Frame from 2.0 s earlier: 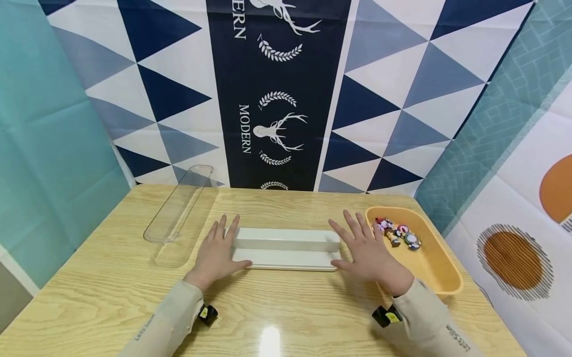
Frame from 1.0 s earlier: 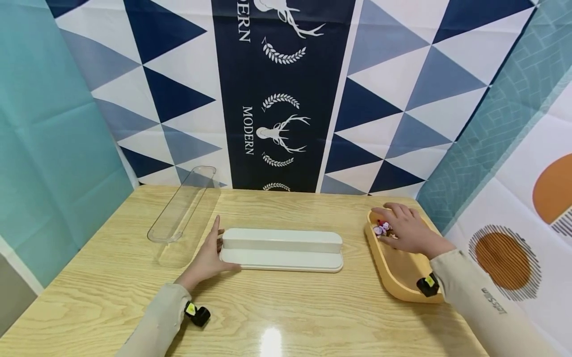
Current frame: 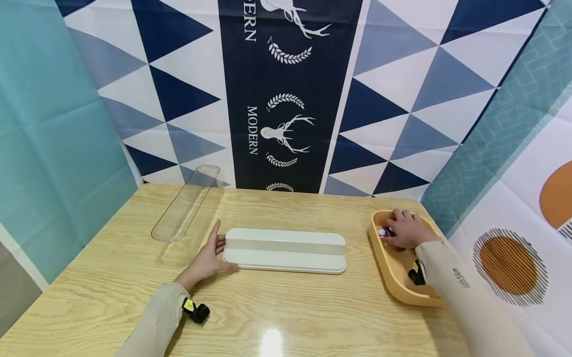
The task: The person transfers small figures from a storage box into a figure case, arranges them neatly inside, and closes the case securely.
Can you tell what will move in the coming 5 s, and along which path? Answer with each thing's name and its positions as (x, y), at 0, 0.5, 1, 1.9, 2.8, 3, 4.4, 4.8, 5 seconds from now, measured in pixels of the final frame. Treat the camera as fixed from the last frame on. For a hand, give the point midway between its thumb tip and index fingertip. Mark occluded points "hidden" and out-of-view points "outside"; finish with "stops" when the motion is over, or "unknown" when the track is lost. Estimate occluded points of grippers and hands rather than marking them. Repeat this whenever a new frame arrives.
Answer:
small figure with purple hat: (382, 233) (383, 233) (382, 227) (382, 226) (381, 211) (373, 207) (303, 232) (286, 236) (280, 238)
right hand: (392, 234) (391, 235) (388, 230) (388, 224) (394, 208) (386, 204) (314, 229) (298, 234) (292, 236)

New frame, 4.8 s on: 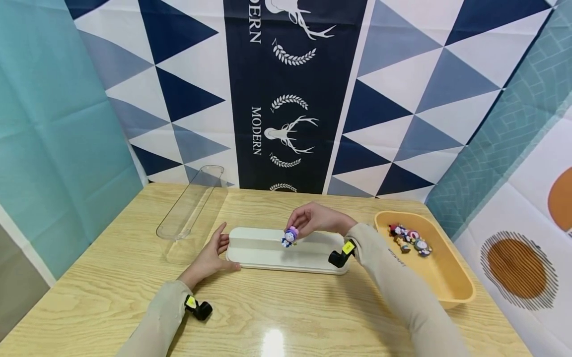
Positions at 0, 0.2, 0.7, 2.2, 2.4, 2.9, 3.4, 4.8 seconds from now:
small figure with purple hat: (290, 236) (284, 238) (266, 243) (257, 249) stops
right hand: (301, 234) (295, 236) (276, 241) (266, 247) (266, 247) (265, 246) (276, 242) (343, 218)

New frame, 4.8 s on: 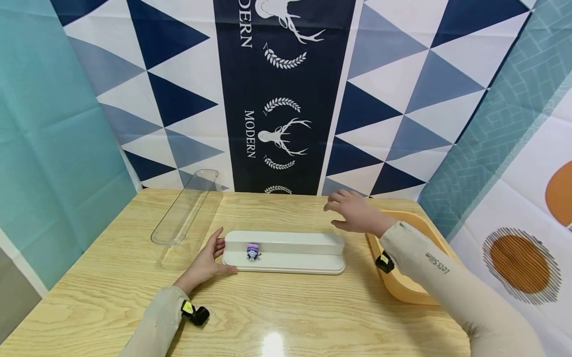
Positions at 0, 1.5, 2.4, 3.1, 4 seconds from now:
right hand: (338, 218) (393, 224) (394, 230) (394, 232) (399, 224)

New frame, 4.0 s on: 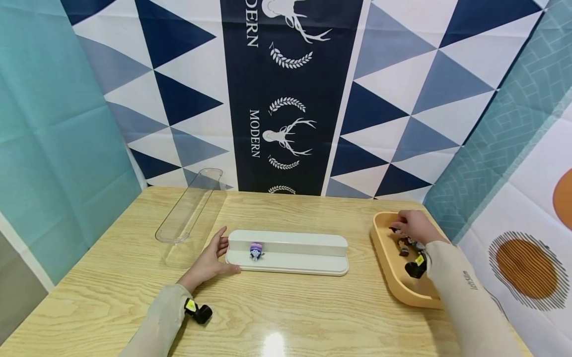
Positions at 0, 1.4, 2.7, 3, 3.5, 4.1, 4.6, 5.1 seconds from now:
small black and white figure with red bow: (397, 230) (398, 220) (376, 213) (368, 214) (348, 219) (327, 229) (312, 239) (300, 244)
right hand: (404, 226) (409, 215) (388, 209) (380, 210) (361, 213) (340, 223) (325, 232) (314, 238)

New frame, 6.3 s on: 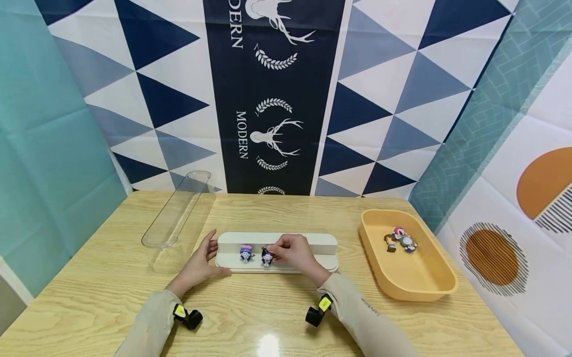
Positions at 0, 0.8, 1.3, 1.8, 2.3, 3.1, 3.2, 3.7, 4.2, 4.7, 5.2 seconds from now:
right hand: (279, 250) (275, 252) (274, 250) (280, 249) (295, 247) (321, 229) (325, 225) (351, 211) (377, 210) (385, 221) (389, 229)

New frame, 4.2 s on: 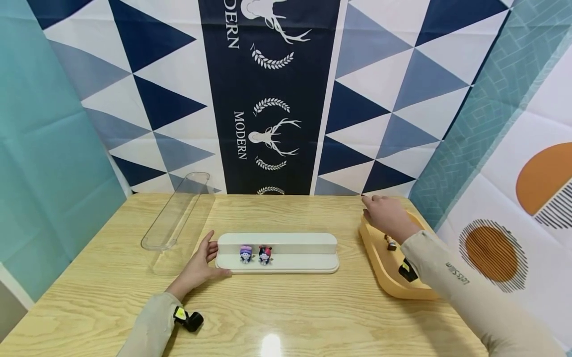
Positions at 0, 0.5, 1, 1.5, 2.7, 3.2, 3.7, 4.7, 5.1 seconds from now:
small brown-haired figure: (391, 242) (391, 242) (391, 242) (390, 242) (392, 236) (385, 226) (372, 222) (350, 219) (336, 226)
right hand: (376, 209) (385, 219) (389, 228) (395, 236) (396, 231) (390, 220) (379, 213) (359, 212) (346, 219)

